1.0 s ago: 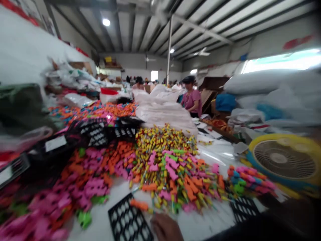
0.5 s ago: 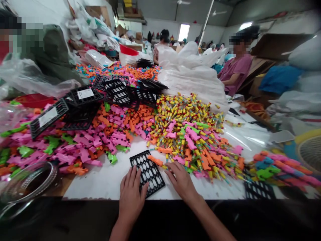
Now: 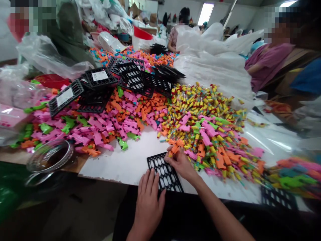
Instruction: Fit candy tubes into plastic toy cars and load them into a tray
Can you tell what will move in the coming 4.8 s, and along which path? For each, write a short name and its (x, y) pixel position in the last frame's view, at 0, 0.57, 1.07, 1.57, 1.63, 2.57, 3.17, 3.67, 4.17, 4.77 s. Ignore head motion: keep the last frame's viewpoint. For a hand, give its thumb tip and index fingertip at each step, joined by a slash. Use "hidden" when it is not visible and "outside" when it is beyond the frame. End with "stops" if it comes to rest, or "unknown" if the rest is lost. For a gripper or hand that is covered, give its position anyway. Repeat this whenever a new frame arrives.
black plastic grid tray: (165, 174) (165, 173) (164, 169) (163, 166) (164, 168) (168, 172) stops
orange toy car with candy tube: (174, 149) (168, 147) (158, 149) (150, 150) (152, 149) (152, 149) stops
orange toy car with candy tube: hidden (176, 140) (176, 140) (176, 140) (176, 140) (176, 140) (166, 142) (159, 150) stops
pink toy car with candy tube: hidden hidden hidden hidden hidden (186, 118) (186, 118) (186, 118) (180, 119) (168, 144)
left hand: (162, 189)/(160, 174) (150, 164)/(149, 157) unknown
right hand: (166, 156)/(169, 152) (158, 155)/(157, 154) (157, 126)/(155, 123) (150, 156)/(149, 156) (150, 158)/(150, 158) (189, 143)/(186, 144) (157, 153)/(157, 152) (163, 148)/(161, 146) (177, 126)/(180, 126) (161, 155)/(163, 154)

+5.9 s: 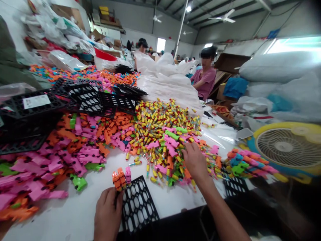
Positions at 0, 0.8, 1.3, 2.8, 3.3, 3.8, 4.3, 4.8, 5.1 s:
black plastic grid tray: (138, 205) (139, 208) (139, 203) (140, 203) (139, 206) (140, 207) (141, 202) (143, 201) (146, 200)
orange toy car with candy tube: (116, 181) (119, 182) (118, 180) (117, 181) (117, 182) (116, 184) (110, 187) (112, 186) (117, 187)
orange toy car with candy tube: (122, 177) (125, 179) (124, 177) (122, 178) (122, 179) (120, 181) (116, 181) (117, 180) (122, 181)
pink toy car with candy tube: (128, 175) (130, 176) (129, 174) (128, 175) (129, 176) (127, 178) (121, 176) (123, 177) (127, 176)
pink toy car with candy tube: hidden (140, 171) (136, 172) (135, 172) (135, 173) (132, 175) (127, 171) (128, 171) (132, 169)
pink toy car with candy tube: hidden hidden hidden (140, 167) (141, 169) (137, 170) (130, 166) (132, 165) (135, 164)
green toy car with candy tube: (172, 135) (172, 135) (172, 135) (172, 135) (158, 161) (142, 167) (134, 163) (136, 161) (139, 160)
green toy car with candy tube: hidden (181, 131) (181, 131) (181, 131) (181, 131) (181, 131) (181, 131) (164, 139) (144, 187)
left hand: (123, 191)/(121, 193) (122, 192)/(122, 195) (123, 192)/(122, 195) (123, 192)/(121, 195) (122, 193)/(121, 195) (122, 192)/(120, 195) (118, 197)/(116, 197) (120, 196)/(117, 197) (120, 202)/(121, 200)
right hand: (184, 150)/(183, 147) (134, 182)/(136, 181) (168, 161)/(170, 158) (182, 142)/(181, 140) (147, 174)/(148, 172) (144, 177)/(143, 177) (184, 136)/(181, 133) (169, 151)/(169, 148) (134, 203)/(134, 198)

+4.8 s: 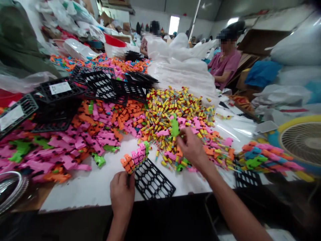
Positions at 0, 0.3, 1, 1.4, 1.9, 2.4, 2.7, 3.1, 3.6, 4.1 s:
green toy car with candy tube: (175, 127) (154, 168) (144, 175) (137, 173) (138, 174) (137, 177) (135, 177) (135, 173) (135, 169) (133, 171)
orange toy car with candy tube: hidden (180, 150) (180, 150) (180, 150) (162, 157) (151, 162) (150, 162) (152, 163) (143, 164) (137, 173)
left hand: (132, 174)/(129, 175) (132, 179)/(133, 178) (132, 178)/(132, 176) (130, 176)/(130, 173) (142, 186)/(135, 181) (139, 183)/(138, 180) (138, 182)/(137, 181) (139, 182)/(136, 177) (136, 182)/(137, 177) (135, 182)/(139, 181)
right hand: (179, 138)/(179, 135) (144, 180)/(145, 177) (138, 182)/(139, 179) (169, 162)/(174, 163) (157, 170)/(160, 168) (145, 174)/(145, 173) (144, 174)/(144, 172) (148, 170)/(145, 165) (133, 178)/(138, 169) (133, 184)/(133, 175)

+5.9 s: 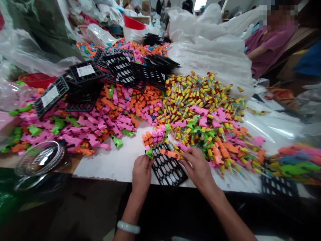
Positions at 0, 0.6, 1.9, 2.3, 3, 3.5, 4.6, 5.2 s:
orange toy car with candy tube: (172, 155) hidden hidden hidden hidden (158, 152) (156, 150) (151, 150)
left hand: (152, 159)/(152, 160) (141, 156)/(144, 146) (148, 151)/(153, 149) (149, 149)/(153, 146) (149, 147)/(152, 146) (144, 155)/(146, 147) (152, 161)/(152, 158) (150, 160)/(150, 157)
right hand: (179, 159)/(177, 156) (154, 159)/(153, 156) (156, 156)/(152, 153) (156, 155)/(152, 153) (156, 152)/(151, 148) (170, 153)/(165, 148) (158, 157)/(154, 156) (174, 154)/(172, 150)

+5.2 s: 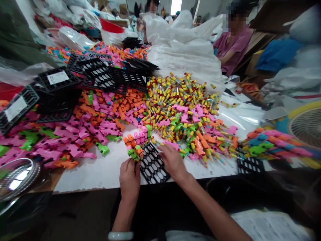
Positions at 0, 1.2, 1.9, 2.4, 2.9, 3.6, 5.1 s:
black plastic grid tray: (153, 165) (147, 169) (149, 170) (150, 167) (150, 167) (151, 168) (153, 168)
pink toy car with candy tube: (172, 145) (143, 149) (143, 151) stops
green toy car with candy tube: hidden (170, 130) (170, 130) (170, 130) (162, 144) (154, 143) (146, 148)
right hand: (161, 152)/(159, 149) (144, 160)/(140, 159) (142, 161)/(141, 162) (157, 144)/(152, 141) (172, 149)/(171, 148) (149, 153)/(150, 152) (150, 151)/(151, 149)

